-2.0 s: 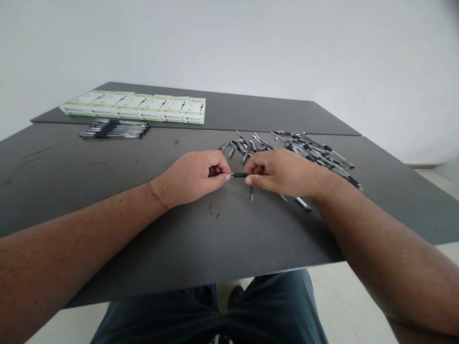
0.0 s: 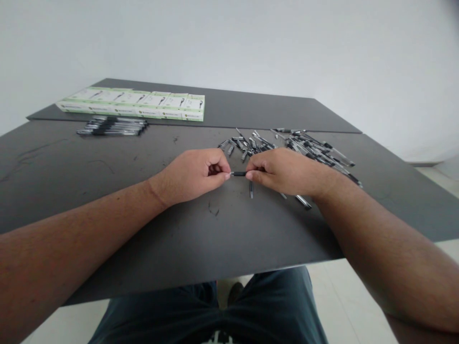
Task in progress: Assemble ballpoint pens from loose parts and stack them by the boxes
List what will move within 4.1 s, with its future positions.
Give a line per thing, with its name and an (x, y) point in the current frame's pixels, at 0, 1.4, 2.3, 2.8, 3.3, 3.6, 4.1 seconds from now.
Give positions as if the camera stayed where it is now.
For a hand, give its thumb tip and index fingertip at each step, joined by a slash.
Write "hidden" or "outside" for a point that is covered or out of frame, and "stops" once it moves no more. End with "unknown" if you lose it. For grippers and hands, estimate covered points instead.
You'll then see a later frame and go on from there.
clear ballpoint pen with black grip: (244, 174) (262, 138) (270, 125) (268, 124) (268, 126) (264, 129) (254, 143)
clear and black pen cap: (223, 143) (223, 143) (223, 143) (223, 143) (226, 145) (220, 147) (215, 151)
left hand: (227, 176)/(224, 176) (222, 167)/(220, 162) (246, 148)/(250, 148) (222, 132)/(225, 128) (224, 144)/(223, 137) (215, 149)/(215, 147) (210, 156)/(212, 152)
right hand: (247, 176)/(248, 180) (265, 140)/(263, 146) (273, 127)/(268, 134) (272, 128)/(267, 133) (270, 129)/(267, 134) (267, 133)/(264, 137) (257, 147)/(256, 150)

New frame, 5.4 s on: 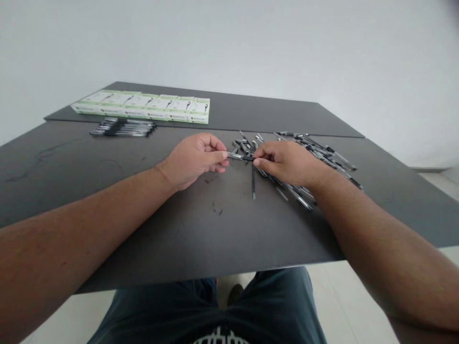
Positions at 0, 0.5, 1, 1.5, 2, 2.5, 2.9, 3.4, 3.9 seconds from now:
clear ballpoint pen with black grip: (251, 159) (251, 160) (251, 162) (250, 163) (240, 154) (237, 152) (234, 151) (228, 157) (184, 153)
clear and black pen cap: (233, 156) (235, 159) (236, 161) (236, 161) (226, 153) (220, 151) (217, 154) (213, 157) hidden
left hand: (230, 158)/(222, 153) (233, 159)/(225, 158) (233, 160)/(227, 161) (232, 167)/(232, 160) (225, 156)/(225, 154) (227, 154)/(226, 153) (224, 147)/(218, 162) (226, 161)/(228, 158) (179, 153)/(180, 154)

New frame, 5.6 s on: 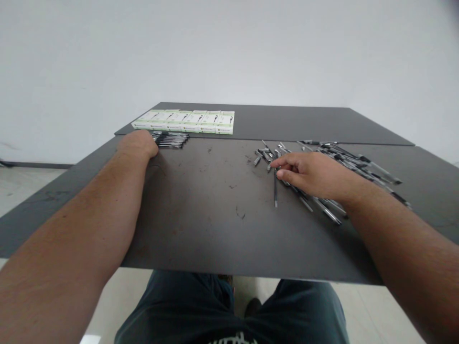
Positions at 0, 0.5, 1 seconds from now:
right hand: (277, 172)/(269, 167) (278, 172)/(270, 167) (290, 156)/(282, 155)

